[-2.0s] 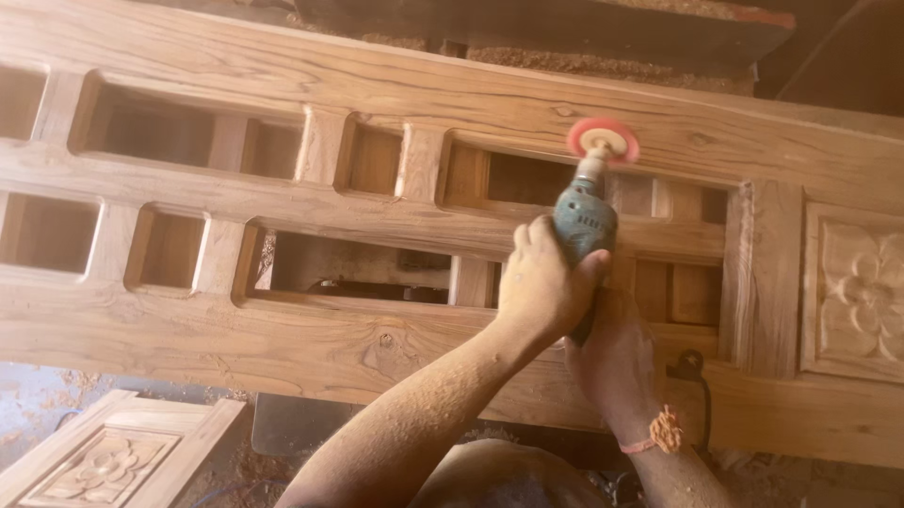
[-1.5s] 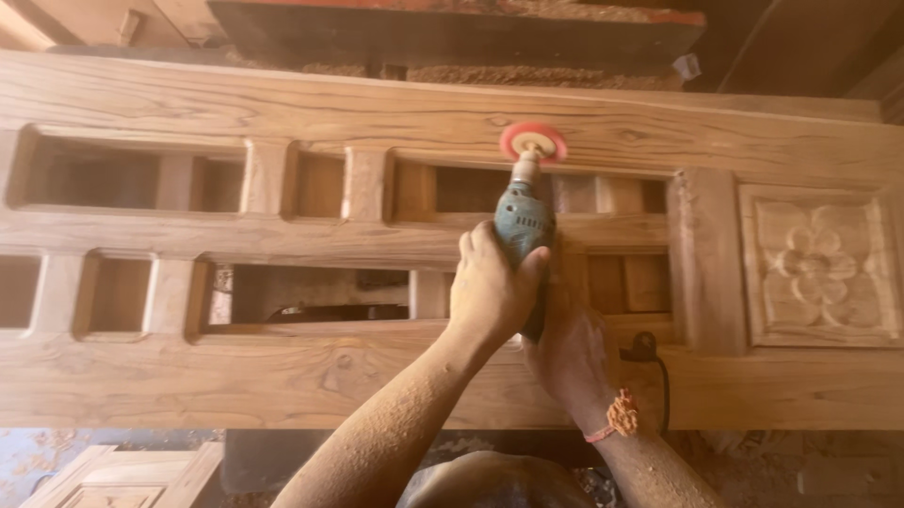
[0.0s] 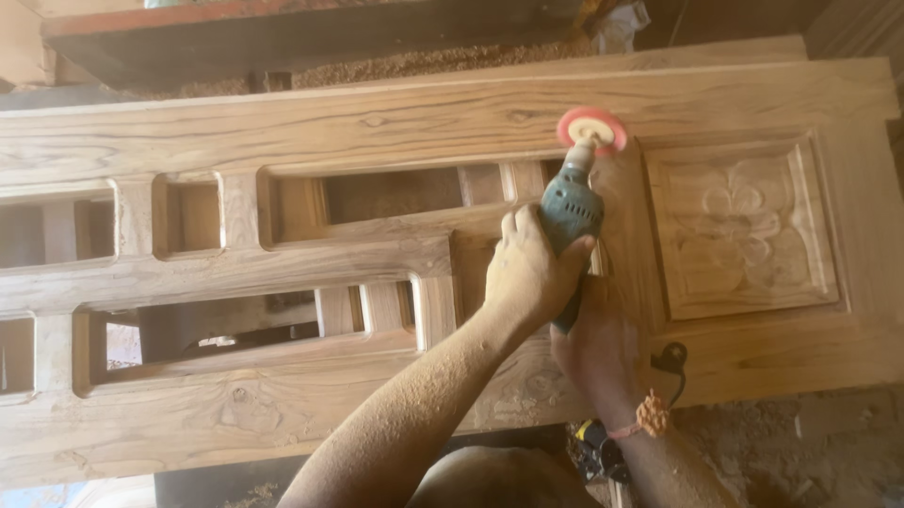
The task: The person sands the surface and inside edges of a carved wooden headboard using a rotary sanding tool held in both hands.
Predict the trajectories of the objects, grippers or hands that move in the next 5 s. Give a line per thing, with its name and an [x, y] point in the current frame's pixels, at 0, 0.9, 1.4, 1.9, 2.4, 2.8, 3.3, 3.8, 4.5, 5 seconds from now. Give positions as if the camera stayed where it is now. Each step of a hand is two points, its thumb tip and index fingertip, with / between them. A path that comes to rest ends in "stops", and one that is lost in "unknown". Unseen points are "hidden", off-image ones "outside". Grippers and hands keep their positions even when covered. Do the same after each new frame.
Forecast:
teal electric drill with red sanding disc: [571, 214] [307, 251] [234, 274] [317, 213] [357, 189] [361, 229] [379, 245] [378, 258] [361, 276] [402, 278]
left hand: [588, 245]/[527, 209] [331, 263]/[281, 256] [208, 334]/[169, 282] [299, 212]/[248, 165] [328, 196]/[292, 152] [333, 231]/[300, 195] [382, 278]/[316, 209] [364, 273]/[309, 222] [341, 283]/[289, 242] [381, 303]/[328, 253]
right hand: [557, 310]/[576, 286] [362, 327]/[355, 300] [303, 341]/[293, 313] [380, 270]/[370, 251] [429, 246]/[420, 233] [423, 282]/[421, 265] [444, 299]/[434, 283] [446, 312]/[435, 293] [426, 349]/[413, 314] [470, 342]/[448, 297]

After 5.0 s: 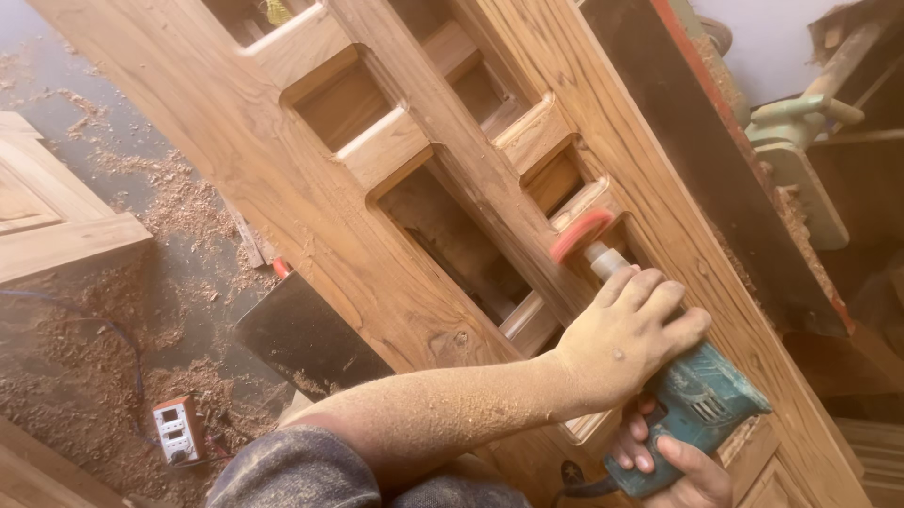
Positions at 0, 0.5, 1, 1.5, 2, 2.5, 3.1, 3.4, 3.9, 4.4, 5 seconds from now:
teal electric drill with red sanding disc: [684, 367] [641, 312] [635, 306] [631, 330] [589, 271] [596, 246] [540, 275] [510, 296] [545, 305] [564, 252] [582, 261]
left hand: [653, 363]/[696, 317] [610, 314]/[671, 261] [611, 284]/[666, 247] [615, 314]/[661, 278] [549, 313]/[600, 253] [610, 262]/[603, 274] [548, 306]/[539, 298] [513, 331]/[512, 320] [544, 345]/[535, 327] [567, 277]/[553, 272] [585, 285]/[569, 281]
right hand: [670, 442]/[650, 390] [619, 387]/[607, 351] [604, 385]/[599, 342] [585, 416]/[599, 365] [562, 347]/[581, 327] [565, 332]/[600, 293] [531, 373]/[557, 329] [512, 391]/[535, 351] [523, 404]/[557, 364] [539, 335]/[565, 307] [559, 348]/[585, 319]

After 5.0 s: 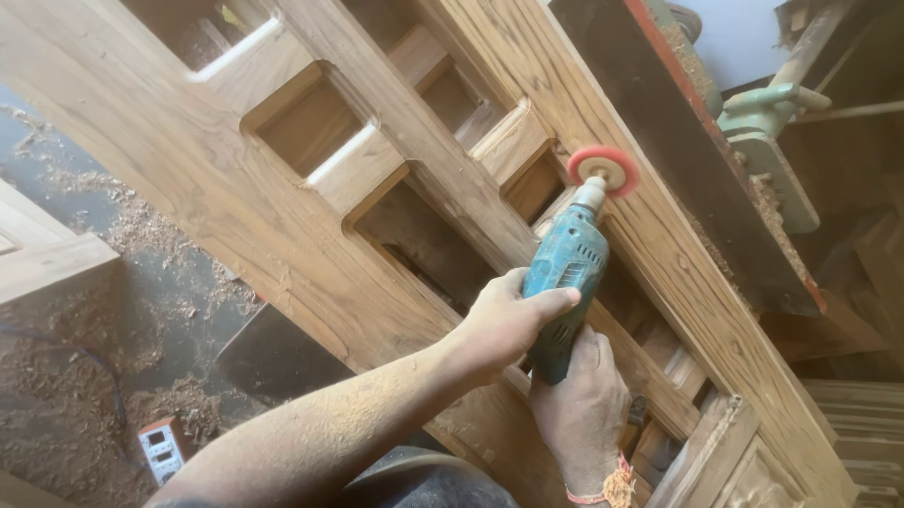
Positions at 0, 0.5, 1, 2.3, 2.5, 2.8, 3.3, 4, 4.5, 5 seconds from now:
teal electric drill with red sanding disc: [565, 268] [545, 253] [521, 240] [591, 264] [598, 265] [618, 270] [625, 279] [621, 270] [600, 287] [586, 337]
left hand: [569, 294]/[553, 288] [551, 278]/[541, 266] [528, 262]/[531, 255] [575, 243]/[602, 239] [579, 237]/[596, 239] [624, 241]/[576, 270] [639, 257]/[578, 275] [635, 253]/[574, 261] [613, 267]/[564, 273] [580, 329]/[559, 310]
right hand: [546, 356]/[571, 326] [536, 342]/[561, 304] [549, 333]/[550, 282] [597, 357]/[593, 303] [614, 358]/[605, 311] [639, 359]/[621, 305] [642, 370]/[623, 313] [620, 356]/[604, 303] [601, 376]/[586, 328] [595, 433]/[581, 373]

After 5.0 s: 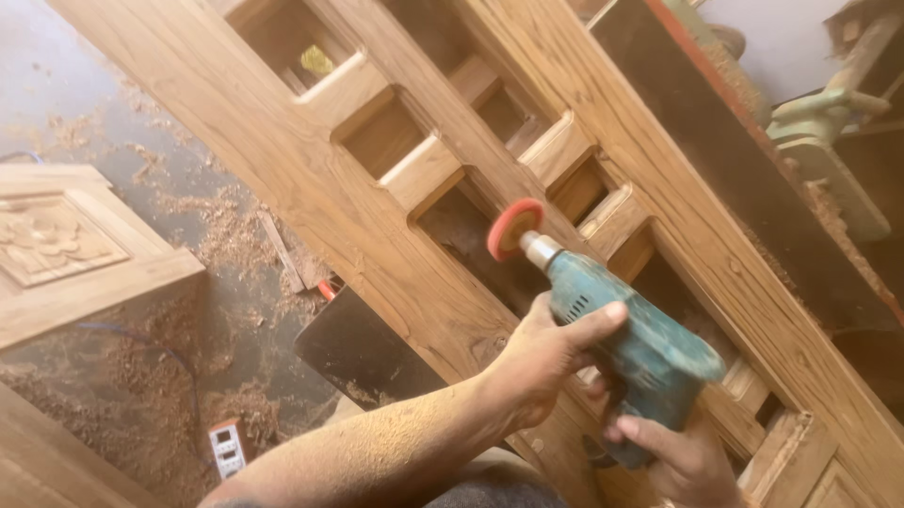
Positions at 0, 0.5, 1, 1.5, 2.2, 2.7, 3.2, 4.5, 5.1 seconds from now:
teal electric drill with red sanding disc: [619, 325] [558, 255] [577, 198] [604, 403] outside outside outside [464, 468] [477, 444]
left hand: [612, 310]/[592, 299] [560, 233]/[557, 241] [571, 203]/[554, 200] [665, 395]/[604, 371] outside outside outside [488, 477]/[478, 470] [494, 457]/[470, 437]
right hand: [627, 420]/[614, 364] [628, 303]/[579, 292] [674, 222]/[614, 214] [643, 488]/[642, 451] outside outside outside outside/[471, 491] outside/[484, 477]

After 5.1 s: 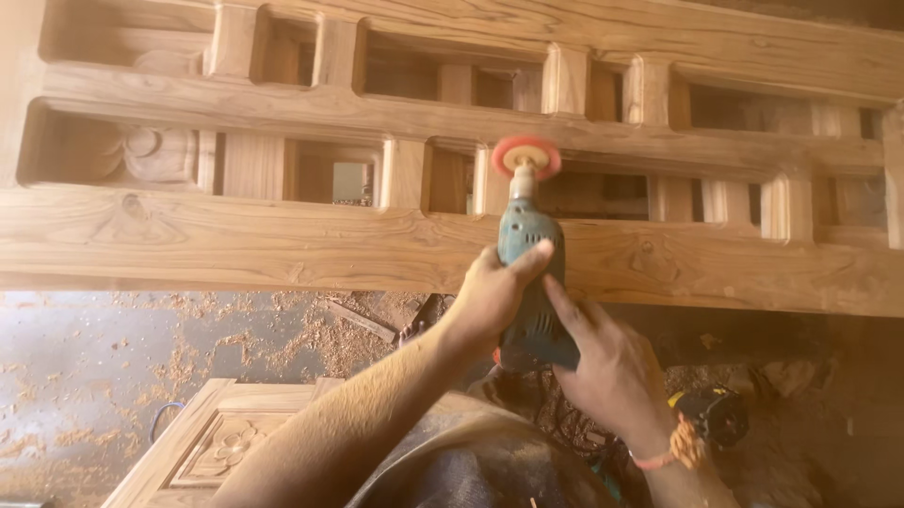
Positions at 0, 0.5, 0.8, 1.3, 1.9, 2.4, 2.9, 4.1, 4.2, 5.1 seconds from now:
teal electric drill with red sanding disc: [530, 257] [547, 239] [541, 228] [521, 237] [528, 240] [478, 222] [480, 216] [491, 306] [488, 304] [547, 300]
left hand: [538, 249]/[527, 260] [566, 229]/[557, 250] [556, 213]/[551, 235] [529, 223]/[516, 238] [534, 225]/[531, 242] [480, 208]/[484, 225] [485, 201]/[483, 218] [496, 297]/[497, 301] [494, 303]/[487, 307] [552, 298]/[548, 301]
right hand: [561, 360]/[550, 271] [561, 338]/[569, 250] [552, 333]/[561, 242] [552, 337]/[542, 251] [568, 351]/[545, 249] [523, 317]/[493, 237] [525, 308]/[499, 228] [554, 405]/[511, 322] [547, 398]/[509, 327] [603, 406]/[563, 320]

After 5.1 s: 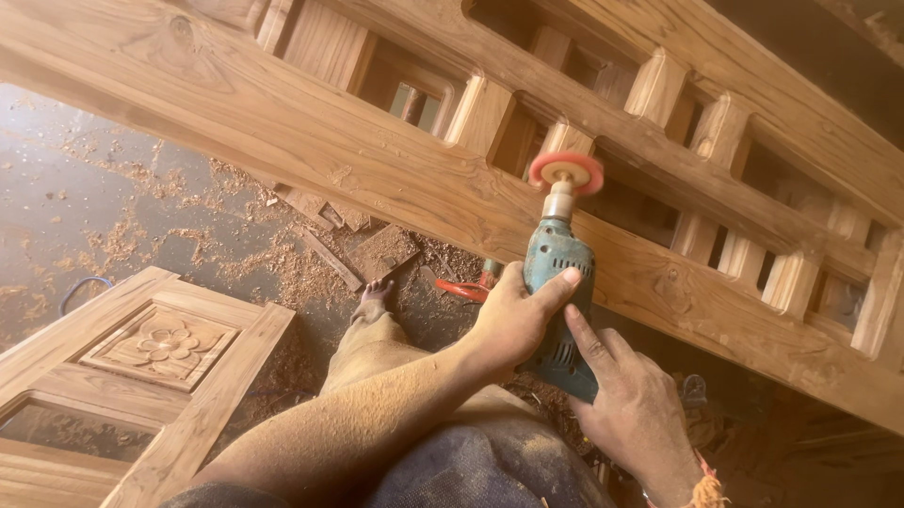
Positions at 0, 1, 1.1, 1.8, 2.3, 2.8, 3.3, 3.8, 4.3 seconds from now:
teal electric drill with red sanding disc: [558, 275] [554, 244] [562, 229] [536, 204] [548, 183] [567, 177] [521, 156] [593, 156] [549, 170]
left hand: [572, 271]/[555, 277] [564, 235]/[552, 255] [572, 219]/[560, 239] [544, 193]/[531, 211] [557, 171]/[539, 194] [577, 166]/[556, 202] [523, 146]/[512, 177] [596, 155]/[564, 185] [560, 156]/[529, 203]
right hand: [573, 390]/[569, 297] [575, 360]/[565, 263] [580, 343]/[572, 248] [548, 314]/[547, 230] [545, 293]/[561, 199] [559, 288]/[579, 188] [519, 276]/[534, 171] [570, 266]/[609, 174] [526, 278]/[551, 182]

